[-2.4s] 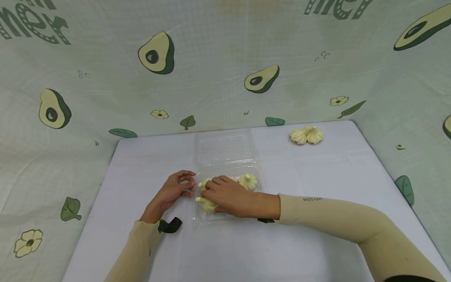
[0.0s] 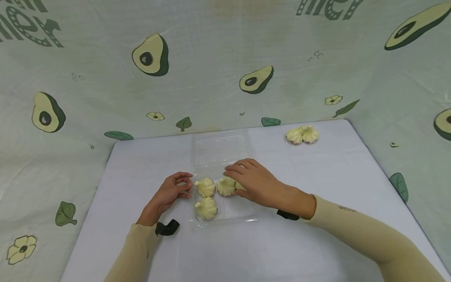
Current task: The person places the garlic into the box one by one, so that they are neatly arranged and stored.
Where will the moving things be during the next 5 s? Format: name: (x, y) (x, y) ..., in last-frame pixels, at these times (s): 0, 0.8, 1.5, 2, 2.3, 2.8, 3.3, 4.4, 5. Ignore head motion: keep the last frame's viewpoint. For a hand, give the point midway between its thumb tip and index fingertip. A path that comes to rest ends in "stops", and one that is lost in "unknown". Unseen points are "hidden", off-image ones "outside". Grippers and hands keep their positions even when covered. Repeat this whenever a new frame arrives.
right hand: (231, 186) (297, 151) (303, 143) (301, 140) (301, 139) (299, 138) (299, 137) (293, 134) (291, 133)

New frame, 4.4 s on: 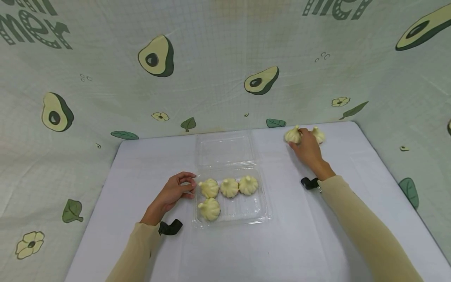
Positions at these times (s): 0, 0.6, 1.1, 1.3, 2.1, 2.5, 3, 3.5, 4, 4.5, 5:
white garlic bulb: (292, 136) (291, 136) (283, 145) (277, 152) (243, 182) (233, 198) (232, 204) (231, 207) stops
right hand: (299, 136) (296, 134) (288, 146) (282, 152) (246, 184) (233, 200) (231, 208) (231, 211) (230, 213) (233, 212) (236, 209)

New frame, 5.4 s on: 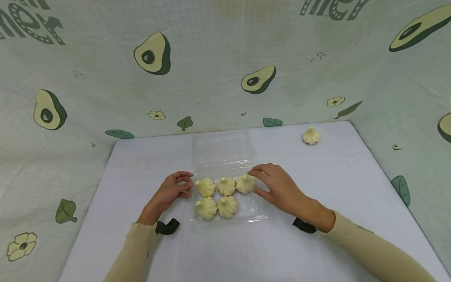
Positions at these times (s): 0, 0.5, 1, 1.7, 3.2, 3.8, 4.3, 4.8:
white garlic bulb: (311, 136) (311, 136) (311, 136) (311, 136) (310, 138) (297, 143) (281, 152) (269, 165)
right hand: (253, 185) (290, 156) (315, 144) (322, 138) (316, 137) (303, 144) (288, 154) (273, 167)

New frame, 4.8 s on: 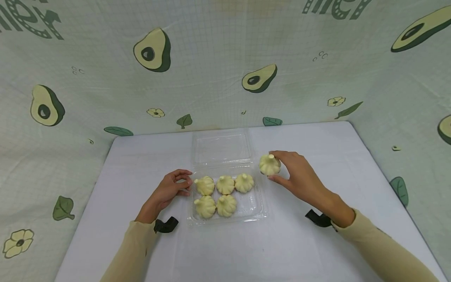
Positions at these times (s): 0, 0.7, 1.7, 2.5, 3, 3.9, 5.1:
white garlic bulb: (269, 164) (254, 182) (248, 197) (248, 200) stops
right hand: (273, 167) (257, 184) (249, 201) stops

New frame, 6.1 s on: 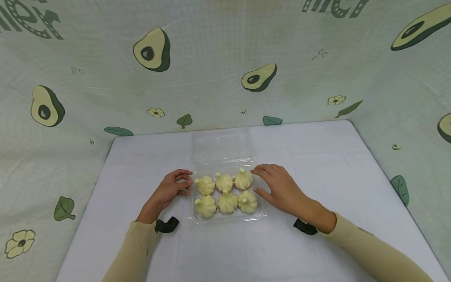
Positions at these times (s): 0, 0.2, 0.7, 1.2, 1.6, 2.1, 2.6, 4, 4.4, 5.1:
right hand: (254, 183) (258, 173) (261, 161) (259, 156) (256, 155) (254, 156) unknown

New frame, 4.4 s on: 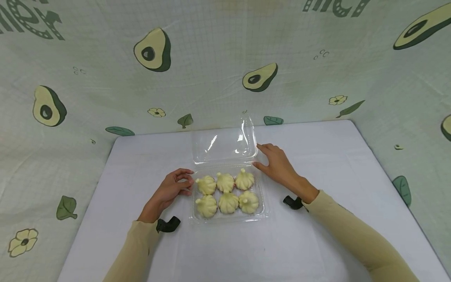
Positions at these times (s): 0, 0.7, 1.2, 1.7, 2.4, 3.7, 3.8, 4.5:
clear plastic clamshell box: (225, 171) (225, 168) (225, 168) (225, 172) (226, 180) (228, 189) stops
right hand: (257, 155) (258, 156) (259, 158) (259, 160) (261, 164) (264, 168) (264, 168) (262, 172)

